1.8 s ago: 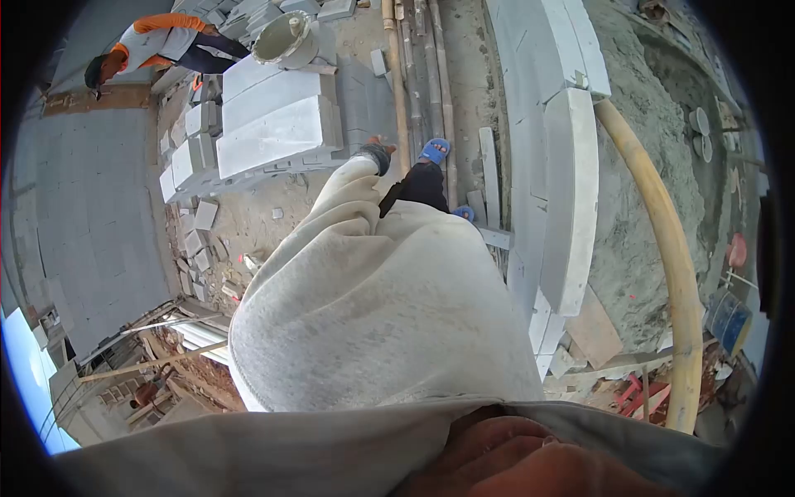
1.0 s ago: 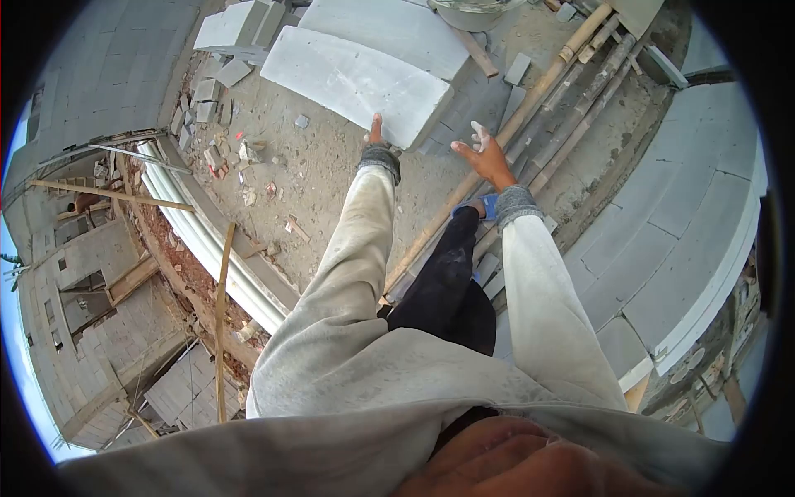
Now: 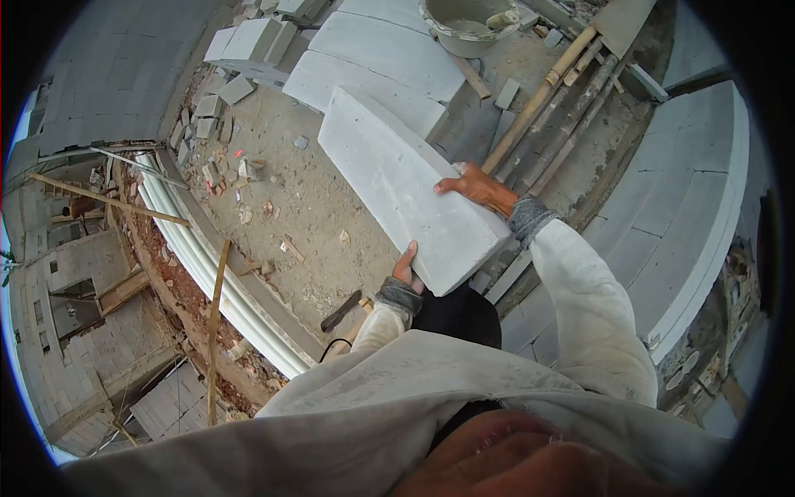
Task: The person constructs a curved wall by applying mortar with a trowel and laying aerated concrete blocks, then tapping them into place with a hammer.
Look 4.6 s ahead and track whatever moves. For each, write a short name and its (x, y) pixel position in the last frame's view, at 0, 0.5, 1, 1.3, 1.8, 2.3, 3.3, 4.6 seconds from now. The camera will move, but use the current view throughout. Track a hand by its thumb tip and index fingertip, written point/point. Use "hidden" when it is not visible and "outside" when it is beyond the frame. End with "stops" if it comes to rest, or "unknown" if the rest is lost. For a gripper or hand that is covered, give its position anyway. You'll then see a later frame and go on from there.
white aerated concrete block: (410, 189) (522, 339) (607, 407) (655, 409) (683, 448) outside (630, 441) (611, 389)
left hand: (414, 241)/(425, 236) (489, 216)/(521, 219) (587, 345)/(578, 351) (653, 372)/(633, 387) (672, 427)/(650, 452) (647, 453)/(612, 463) (524, 177)/(498, 165) (495, 241)/(474, 227)
right hand: (441, 188)/(452, 179) (508, 425)/(565, 388) (517, 495)/(569, 491) (589, 465)/(643, 459) outside outside (580, 482)/(615, 485) (568, 433)/(603, 428)

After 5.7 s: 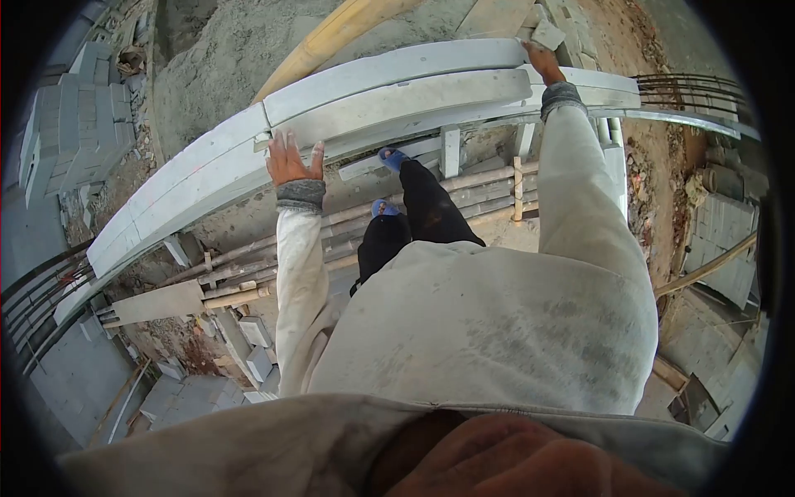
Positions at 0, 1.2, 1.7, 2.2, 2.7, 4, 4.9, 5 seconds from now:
wooden-handled hatchet hammer: (330, 354) (330, 354) (330, 354) (330, 354) (330, 354) (587, 169) (528, 94) (527, 94)
left hand: (318, 148)/(289, 132) (313, 138)/(284, 123) (418, 330)/(418, 337) (327, 370)/(332, 361) (337, 395)/(338, 393) (486, 91)/(466, 76) (471, 76)/(454, 64) (472, 77)/(455, 65)
right hand: (523, 39)/(528, 45) (508, 49)/(523, 59) (525, 168)/(531, 170) (379, 212)/(392, 207) (336, 341)/(324, 331) (604, 194)/(598, 176) (545, 108)/(537, 97) (548, 112)/(540, 101)

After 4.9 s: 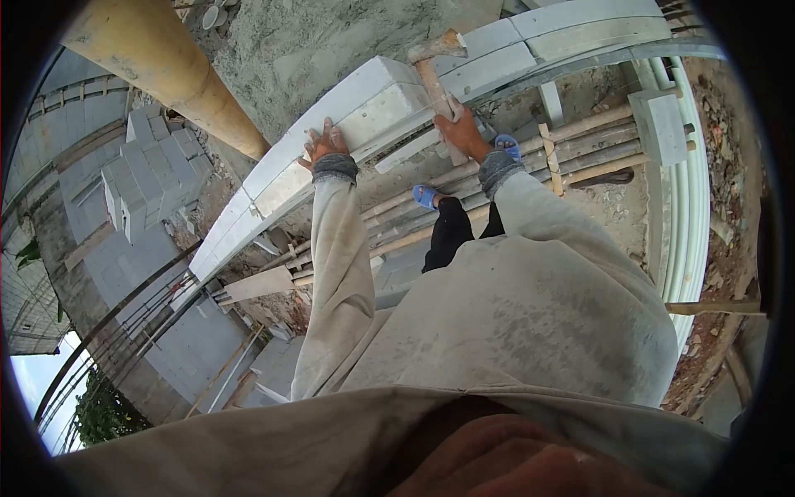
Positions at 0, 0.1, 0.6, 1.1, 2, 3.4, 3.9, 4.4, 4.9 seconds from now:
wooden-handled hatchet hammer: (437, 93) (434, 95) (452, 217) (286, 181) (326, 186) (229, 237) (227, 234) (388, 239) (598, 270)
left hand: (337, 129)/(326, 121) (340, 129)/(327, 120) (288, 169)/(275, 160) (283, 180)/(273, 167) (296, 192)/(280, 181) (241, 224)/(233, 219) (241, 223)/(232, 218) (246, 224)/(238, 224) (383, 263)/(378, 261)
right hand: (437, 116)/(441, 97) (442, 119)/(443, 102) (471, 239)/(460, 201) (326, 198)/(301, 177) (357, 209)/(367, 191) (258, 237)/(243, 225) (260, 234)/(244, 221) (433, 261)/(437, 236) (590, 282)/(599, 275)

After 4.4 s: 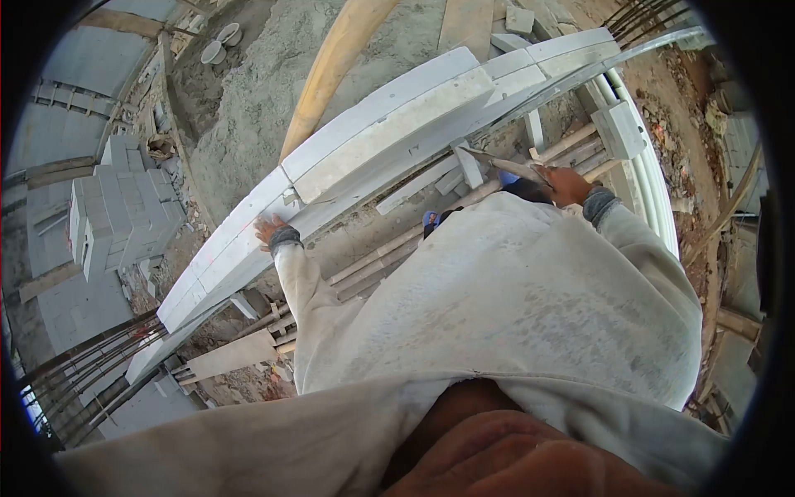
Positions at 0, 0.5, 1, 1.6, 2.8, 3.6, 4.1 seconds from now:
mortar-coated bucket: hidden hidden (442, 397) (442, 397) (466, 316) (552, 187) (571, 174)
wooden-handled hatchet hammer: (512, 168) (633, 210) (596, 130) (529, 188) (613, 130) (615, 47) (625, 45)
left hand: (276, 215)/(261, 217) (457, 245)/(445, 250) (503, 220)/(498, 228) (507, 363)/(509, 352) (483, 251)/(483, 254) (593, 157)/(590, 164) (625, 188)/(625, 190)
right hand: (546, 190)/(542, 170) (624, 232)/(627, 227) (613, 145)/(606, 136) (548, 179)/(542, 167) (625, 147)/(627, 141) (616, 69)/(619, 68) (634, 92)/(626, 88)

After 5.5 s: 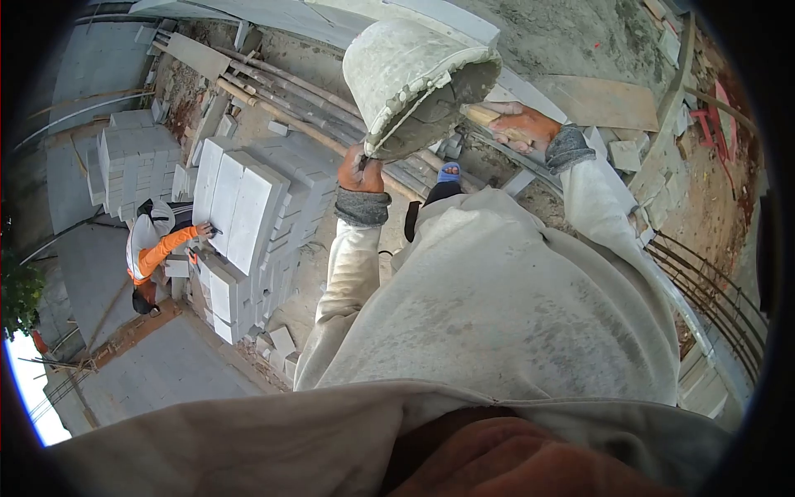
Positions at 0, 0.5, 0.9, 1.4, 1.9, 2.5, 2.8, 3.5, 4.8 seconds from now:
mortar-coated bucket: (416, 87) (454, 128) (463, 131) (488, 135) (482, 153) (448, 154) (435, 156) (405, 149) (454, 139)
wooden-handled mortar trowel: (457, 108) (474, 152) (487, 151) (499, 147) (592, 185) (549, 166) (521, 140) (459, 137) (525, 96)
left hand: (374, 160)/(372, 146) (429, 192)/(417, 173) (439, 182)/(426, 163) (445, 153)/(442, 138) (444, 156)/(443, 142) (417, 168)/(414, 154) (402, 175)/(398, 161) (384, 175)/(379, 167) (425, 164)/(419, 151)
right hand: (496, 126)/(477, 111) (499, 190)/(492, 180) (506, 187)/(503, 185) (504, 181)/(503, 182) (561, 190)/(565, 188) (527, 176)/(542, 177) (503, 159)/(518, 156) (466, 169)/(473, 156) (522, 129)/(530, 119)

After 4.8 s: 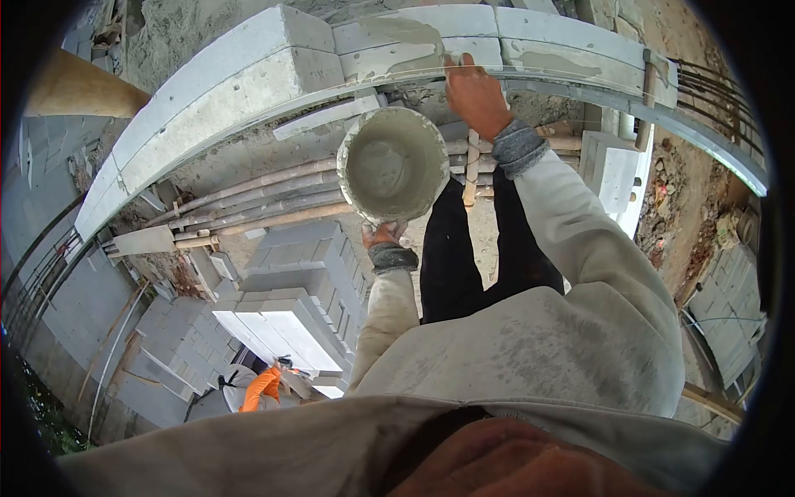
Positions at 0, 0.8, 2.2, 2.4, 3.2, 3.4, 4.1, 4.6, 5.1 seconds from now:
mortar-coated bucket: (393, 165) (423, 164) (429, 159) (429, 168) (485, 148) (481, 141) (470, 157) (434, 170) (439, 167)
wooden-handled mortar trowel: (416, 36) (612, 50) (418, 50) (450, 41) (504, 130) (493, 142) (478, 182) (491, 51) (581, 59)
left hand: (390, 224)/(372, 211) (407, 220)/(392, 208) (428, 220)/(407, 207) (426, 228)/(407, 216) (467, 200)/(462, 194) (461, 198)/(456, 193) (457, 232)/(450, 219) (435, 233)/(413, 218) (432, 229)/(411, 213)
right hand: (457, 85)/(455, 61) (601, 70)/(607, 61) (453, 94)/(457, 76) (479, 89)/(482, 68) (535, 155)/(532, 136) (534, 169)/(529, 151) (512, 202)/(509, 199) (518, 96)/(522, 80) (598, 109)/(604, 93)

